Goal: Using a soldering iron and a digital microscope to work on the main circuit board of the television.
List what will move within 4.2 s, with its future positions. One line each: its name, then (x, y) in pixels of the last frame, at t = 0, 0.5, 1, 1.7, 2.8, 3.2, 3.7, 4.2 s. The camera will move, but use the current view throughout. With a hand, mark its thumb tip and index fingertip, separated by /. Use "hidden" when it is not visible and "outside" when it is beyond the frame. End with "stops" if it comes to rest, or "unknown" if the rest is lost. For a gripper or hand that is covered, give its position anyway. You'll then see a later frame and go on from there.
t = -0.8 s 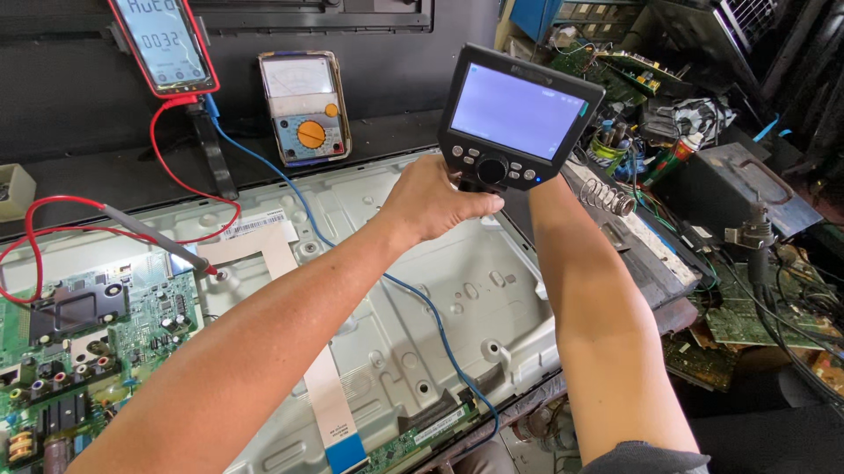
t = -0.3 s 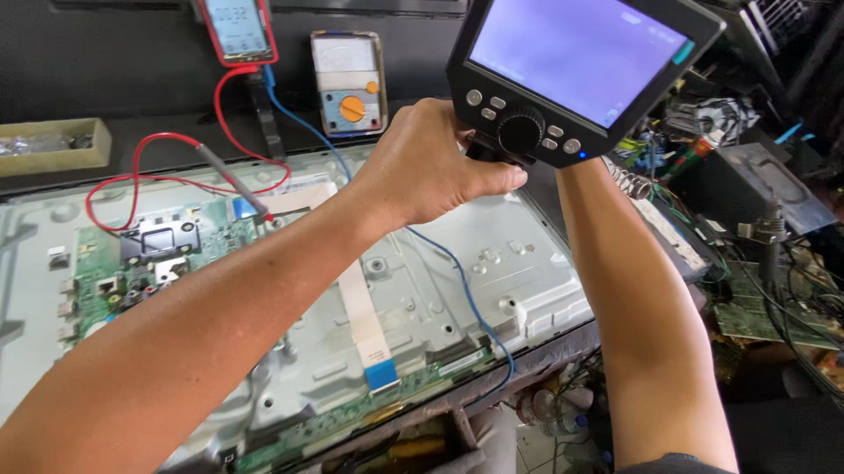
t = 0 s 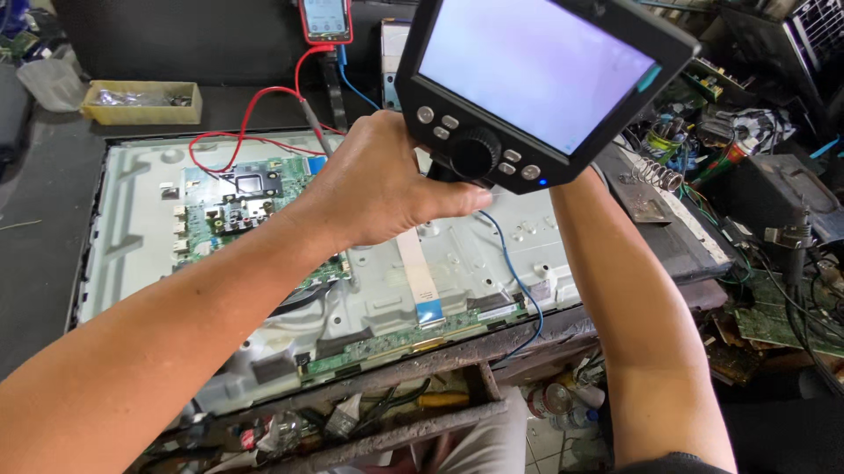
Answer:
digital microscope with screen: (530, 95) (394, 123) (333, 129) (336, 124) (300, 137) (302, 135) (318, 130) (335, 137)
orange soldering iron: hidden hidden (433, 78) (451, 106) (480, 170) (444, 157) (427, 167) (430, 200)
left hand: (486, 192)/(480, 180) (370, 256)/(353, 222) (334, 245)/(326, 210) (329, 243)/(315, 219) (288, 253)/(240, 162) (306, 252)/(158, 103) (323, 247)/(170, 96) (341, 258)/(182, 114)
right hand: (557, 103)/(526, 94) (427, 120)/(419, 121) (429, 122)/(415, 92) (447, 151)/(437, 118) (443, 184)/(458, 162) (390, 200)/(418, 157) (384, 204)/(405, 168) (394, 206)/(412, 173)

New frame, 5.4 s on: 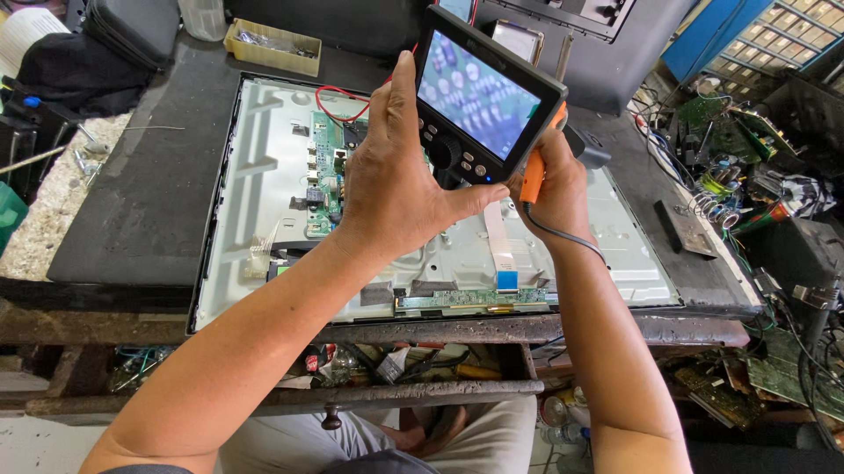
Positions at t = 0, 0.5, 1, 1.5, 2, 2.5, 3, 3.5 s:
orange soldering iron: (539, 158) (533, 149) (529, 162) (521, 171) (526, 166) (523, 157) stops
left hand: (499, 189)/(401, 55) (498, 184)/(393, 41) (502, 190)/(402, 44) (496, 191)/(405, 48) (505, 187)/(402, 45) (500, 172)/(397, 32) (500, 173)/(400, 32) (503, 175)/(407, 32)
right hand: (503, 164)/(521, 146) (498, 159)/(516, 123) (495, 161)/(510, 130) (504, 168)/(501, 142) (505, 163)/(503, 135) stops

